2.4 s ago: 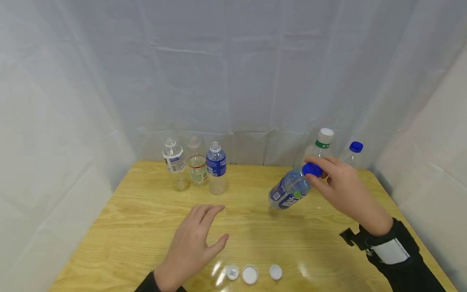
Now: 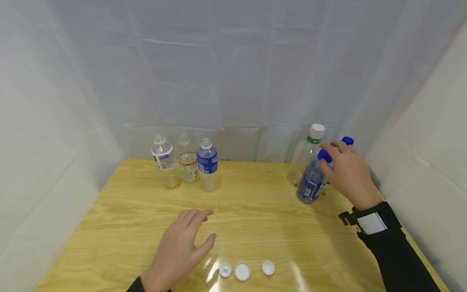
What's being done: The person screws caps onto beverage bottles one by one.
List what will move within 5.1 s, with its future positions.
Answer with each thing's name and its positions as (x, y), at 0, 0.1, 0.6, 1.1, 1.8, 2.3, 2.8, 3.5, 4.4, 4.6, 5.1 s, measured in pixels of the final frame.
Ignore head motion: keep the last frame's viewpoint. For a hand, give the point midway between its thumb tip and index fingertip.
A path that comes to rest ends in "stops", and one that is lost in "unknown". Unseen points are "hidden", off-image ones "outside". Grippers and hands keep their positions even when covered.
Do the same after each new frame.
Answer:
left hand: (209, 221) (210, 221) (210, 221) (211, 221) (210, 223) (210, 225) (208, 218) (200, 175) (202, 155) stops
right hand: (312, 153) (313, 152) (294, 165) (271, 184) (248, 213) (242, 225) (240, 232) (241, 238) (247, 238) stops

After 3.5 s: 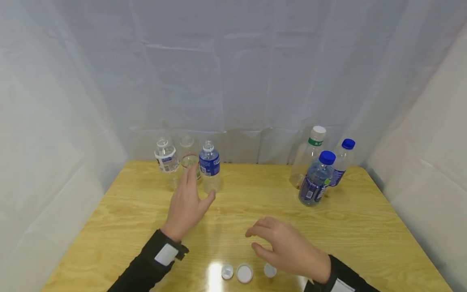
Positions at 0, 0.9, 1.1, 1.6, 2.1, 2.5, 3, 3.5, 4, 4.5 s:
clear bottle with blue label and white neck ring: (210, 167) (211, 166) (211, 166) (211, 166) (210, 166) (207, 167) (203, 179) (200, 197) (199, 212) (200, 217)
left hand: (202, 176) (204, 157) (204, 158) (205, 158) (205, 159) (204, 159) (201, 170) (199, 189) (199, 202) (200, 208)
right hand: (242, 239) (249, 239) (249, 240) (249, 240) (250, 241) (249, 242) (250, 245) (251, 249) (252, 253) (255, 263)

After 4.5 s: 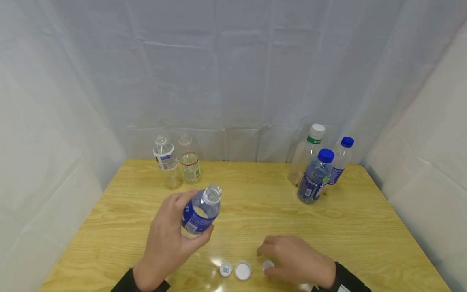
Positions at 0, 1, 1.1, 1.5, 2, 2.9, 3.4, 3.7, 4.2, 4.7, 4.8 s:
clear bottle with blue label and white neck ring: (198, 216) (206, 221) (206, 222) (213, 227) (220, 232) (224, 234) (227, 236) stops
white cap with blue logo top: (268, 267) (268, 266) (267, 262) (262, 234) (261, 211) (248, 216) (251, 218) (253, 221) stops
left hand: (199, 207) (206, 213) (207, 214) (214, 219) (221, 224) (224, 227) (227, 229) (229, 231) stops
right hand: (254, 261) (257, 266) (256, 262) (247, 232) (251, 211) (238, 214) (242, 216) (244, 221) stops

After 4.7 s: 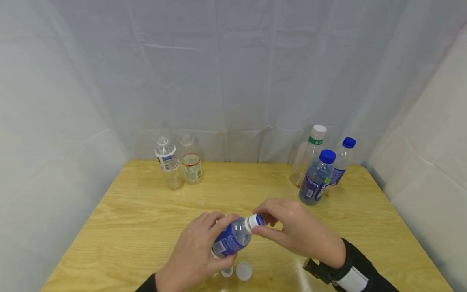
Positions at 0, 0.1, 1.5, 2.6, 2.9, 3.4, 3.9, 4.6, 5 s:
clear bottle with blue label and white neck ring: (231, 238) (231, 239) (231, 241) (232, 241) (232, 241) (232, 240) (231, 237) (231, 235) (251, 225)
white cap with blue logo top: (257, 221) (257, 222) (259, 225) (259, 226) (259, 226) (259, 227) (259, 222) (259, 218) (274, 205)
right hand: (247, 222) (248, 223) (250, 228) (249, 229) (251, 229) (249, 228) (249, 224) (248, 219) (261, 203)

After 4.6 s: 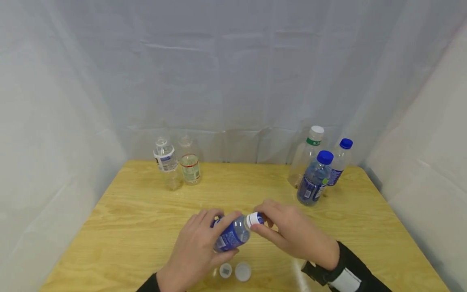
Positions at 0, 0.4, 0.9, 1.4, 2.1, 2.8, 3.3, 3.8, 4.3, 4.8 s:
clear bottle with blue label and white neck ring: (230, 235) (249, 225) (300, 200) (333, 194) (337, 187) stops
white cap with blue logo top: (258, 218) (273, 205) (322, 179) (352, 172) (352, 165) stops
left hand: (234, 229) (234, 225) (225, 220) (222, 220) (220, 222) stops
right hand: (246, 220) (259, 204) (307, 178) (336, 172) (337, 166) (339, 164) (342, 162) (313, 174) (278, 201) (252, 229)

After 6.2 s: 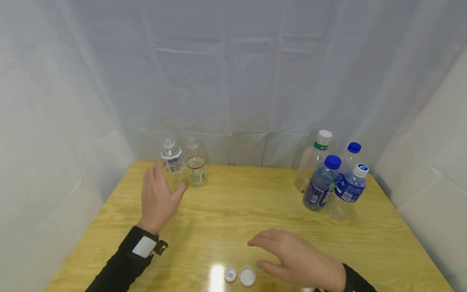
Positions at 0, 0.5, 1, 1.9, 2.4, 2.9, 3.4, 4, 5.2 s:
clear bottle with white label: (174, 164) (174, 164) (174, 163) (168, 163) (166, 160) (172, 163) (180, 179) (195, 196) (209, 226)
left hand: (171, 171) (166, 160) (167, 161) (164, 163) (163, 161) (170, 166) (180, 181) (192, 199) (206, 224)
right hand: (245, 251) (246, 251) (246, 252) (246, 253) (243, 254) (242, 254) (241, 254) (240, 253) (229, 259)

